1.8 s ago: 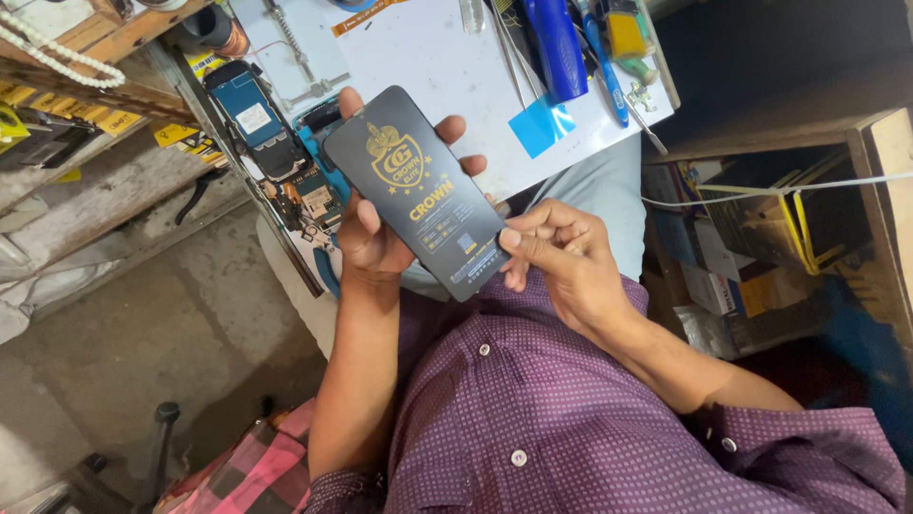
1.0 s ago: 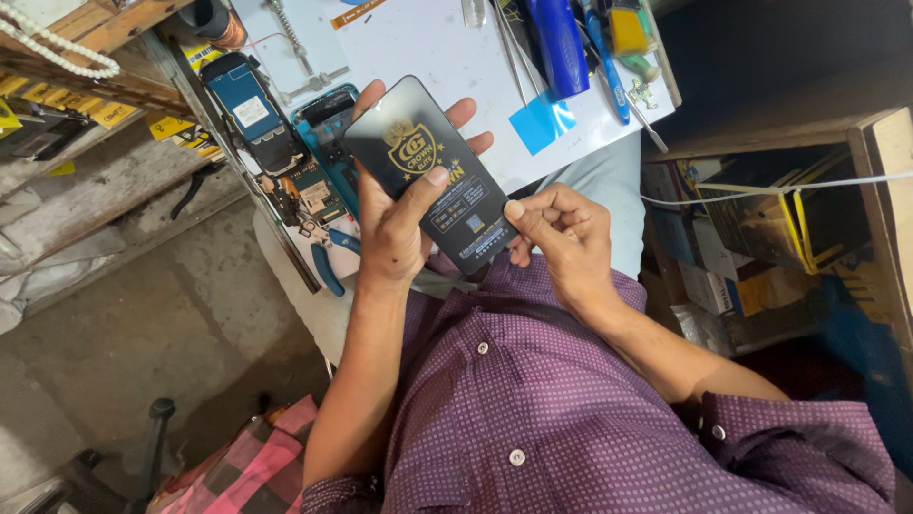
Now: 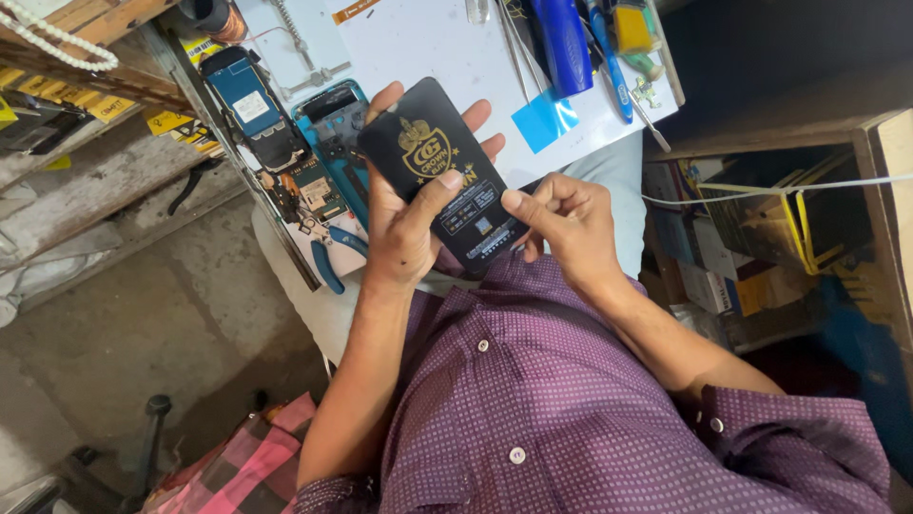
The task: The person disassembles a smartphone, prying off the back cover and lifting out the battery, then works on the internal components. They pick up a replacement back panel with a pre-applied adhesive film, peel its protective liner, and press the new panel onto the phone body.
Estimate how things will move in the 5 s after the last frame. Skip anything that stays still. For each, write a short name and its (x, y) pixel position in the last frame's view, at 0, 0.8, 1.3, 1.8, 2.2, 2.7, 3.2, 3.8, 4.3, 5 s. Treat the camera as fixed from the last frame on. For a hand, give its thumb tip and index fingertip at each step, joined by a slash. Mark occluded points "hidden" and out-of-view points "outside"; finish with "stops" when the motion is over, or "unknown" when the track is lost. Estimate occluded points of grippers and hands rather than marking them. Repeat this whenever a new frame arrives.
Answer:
opened smartphone with black screen and exposed battery: (444, 177) (466, 177) (480, 185) (438, 134) (432, 113) (456, 85) (440, 106) (448, 135) (463, 150) (416, 72)
left hand: (456, 172)/(401, 87) (480, 182)/(431, 92) (496, 188)/(454, 96) (449, 134)/(373, 46) (442, 99)/(337, 44) (427, 90)/(293, 23) (430, 110)/(303, 22) (445, 141)/(329, 29) (464, 156)/(401, 64) (416, 87)/(400, 53)
right hand: (511, 197)/(534, 223) (503, 161)/(537, 132) (487, 88)/(527, 58) (484, 242)/(469, 177) (494, 192)/(477, 132) (545, 135)/(499, 107) (539, 186)/(482, 121) (477, 79)/(462, 50) (477, 80)/(475, 53) (517, 140)/(510, 110)

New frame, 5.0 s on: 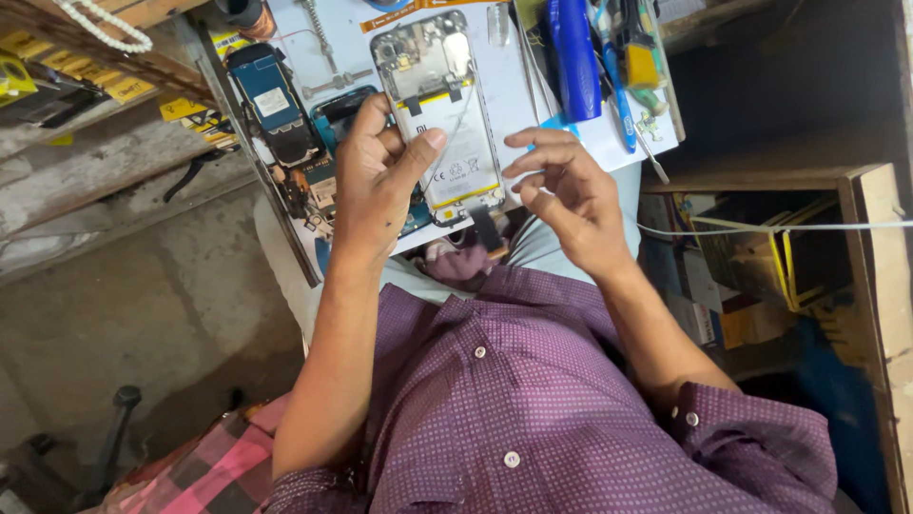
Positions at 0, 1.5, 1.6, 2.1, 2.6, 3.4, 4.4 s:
opened smartphone with black screen and exposed battery: (438, 119) outside outside outside outside outside outside
left hand: (438, 133)/(424, 98) outside outside outside outside outside outside
right hand: (525, 190)/(523, 163) (404, 117)/(380, 155) (433, 110)/(410, 150) (374, 49)/(365, 83) (296, 77)/outside (257, 7)/outside outside

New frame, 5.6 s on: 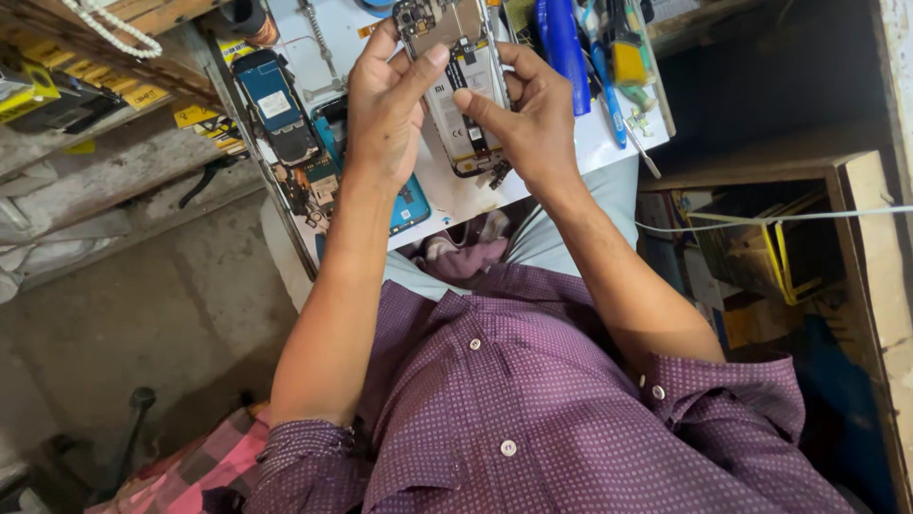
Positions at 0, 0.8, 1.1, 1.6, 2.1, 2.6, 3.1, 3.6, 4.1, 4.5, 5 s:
opened smartphone with black screen and exposed battery: (456, 86) (456, 88) (451, 95) (448, 100) (448, 111) (447, 118) (442, 126) (447, 127) (445, 129) (441, 132) (441, 109)
left hand: (440, 57)/(431, 8) (441, 59)/(428, 16) (437, 61)/(423, 23) (438, 70)/(423, 28) (424, 65)/(435, 47) (411, 61)/(424, 41) (417, 62)/(422, 54) (423, 79)/(394, 36) (438, 96)/(385, 25) (442, 103)/(374, 30) (399, 96)/(330, 52)
right hand: (460, 97)/(473, 55) (460, 100)/(470, 59) (454, 106)/(465, 64) (452, 113)/(462, 72) (455, 125)/(462, 90) (455, 135)/(461, 99) (451, 141)/(459, 104) (455, 142)/(463, 106) (454, 143)/(462, 105) (450, 147)/(457, 109) (536, 97)/(506, 73)

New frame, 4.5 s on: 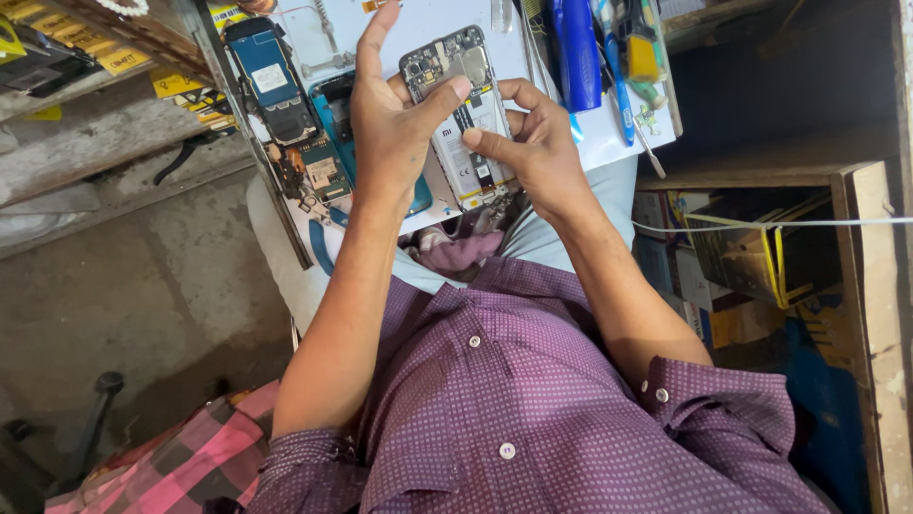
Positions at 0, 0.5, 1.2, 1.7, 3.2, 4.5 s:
opened smartphone with black screen and exposed battery: (459, 120) (462, 96) (498, 151) (514, 166) (520, 186) (503, 160)
left hand: (464, 90)/(395, 7) (420, 79)/(346, 26) (495, 142)/(481, 98) (508, 154)/(500, 119) (511, 172)/(506, 132) (490, 92)/(492, 93)
right hand: (467, 137)/(476, 98) (564, 91)/(531, 64) (518, 131)/(528, 67) (550, 97)/(558, 46) (542, 126)/(545, 114) (518, 94)/(518, 78)

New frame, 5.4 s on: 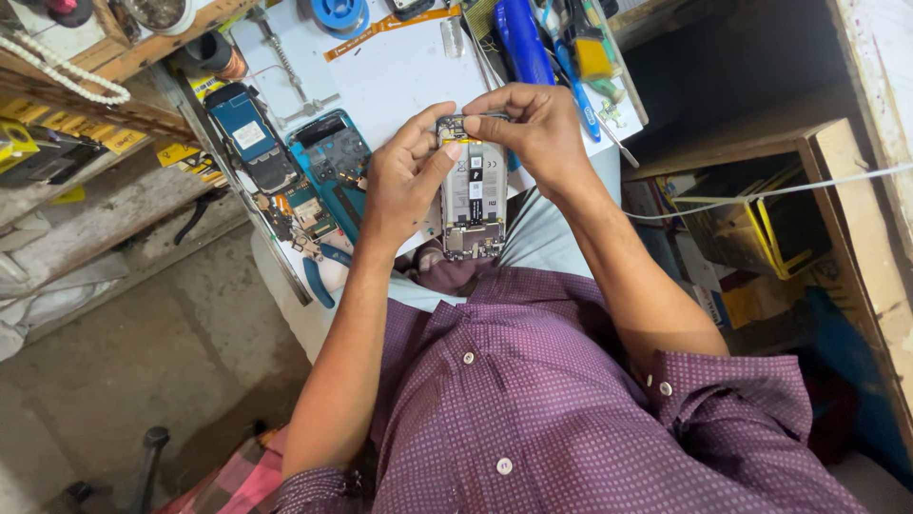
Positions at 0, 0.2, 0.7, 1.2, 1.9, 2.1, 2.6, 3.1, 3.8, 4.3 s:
left hand: (455, 149)/(453, 104) (454, 145)/(450, 106) (453, 141)/(449, 108) (448, 133)/(449, 111) (447, 137)/(449, 121) (444, 142)/(448, 128) (442, 140)/(442, 125) (449, 158)/(444, 140) (447, 153)/(448, 139) (445, 151)/(440, 153)
right hand: (471, 124)/(469, 110) (469, 124)/(466, 110) (467, 126)/(464, 112) (464, 125)/(462, 114) (461, 131)/(459, 122) (457, 139)/(457, 125) (452, 134)/(452, 122) (465, 152)/(465, 137) (459, 137)/(457, 124) (456, 144)/(453, 129)

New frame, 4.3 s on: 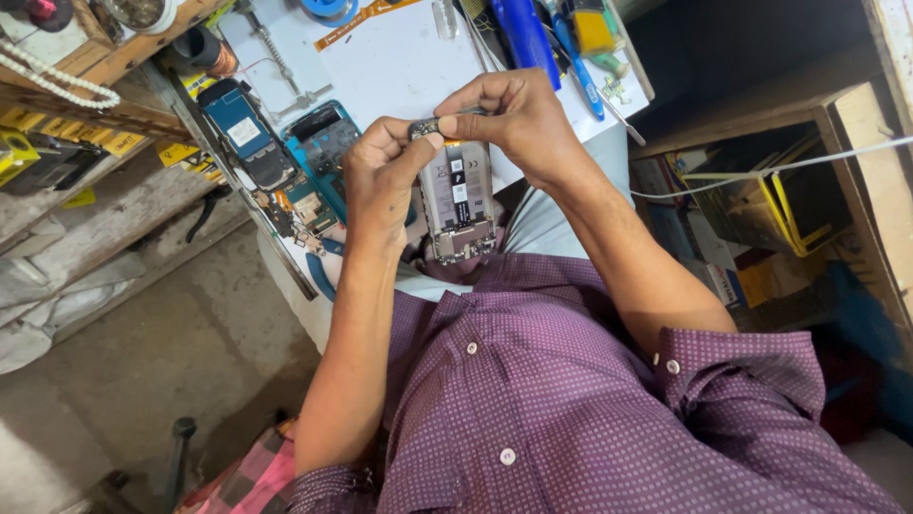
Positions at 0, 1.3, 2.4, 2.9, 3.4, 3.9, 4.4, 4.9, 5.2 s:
opened smartphone with black screen and exposed battery: (456, 187) (472, 165) (473, 174) (470, 185) (471, 194) (466, 198) (470, 202) (472, 208) (480, 214)
left hand: (434, 137)/(428, 139) (451, 217)/(455, 175) (444, 208)/(455, 203) (436, 174)/(442, 173) (431, 147)/(438, 143) (427, 145)/(430, 155) (434, 150)/(440, 154) (447, 156)/(453, 149) (469, 161)/(442, 131)
right hand: (443, 127)/(440, 112) (474, 90)/(472, 78) (473, 99)/(471, 86) (468, 112)/(463, 98) (466, 119)/(461, 106) (461, 130)/(459, 118) (453, 136)/(463, 122) (449, 146)/(441, 134) (474, 151)/(465, 138)

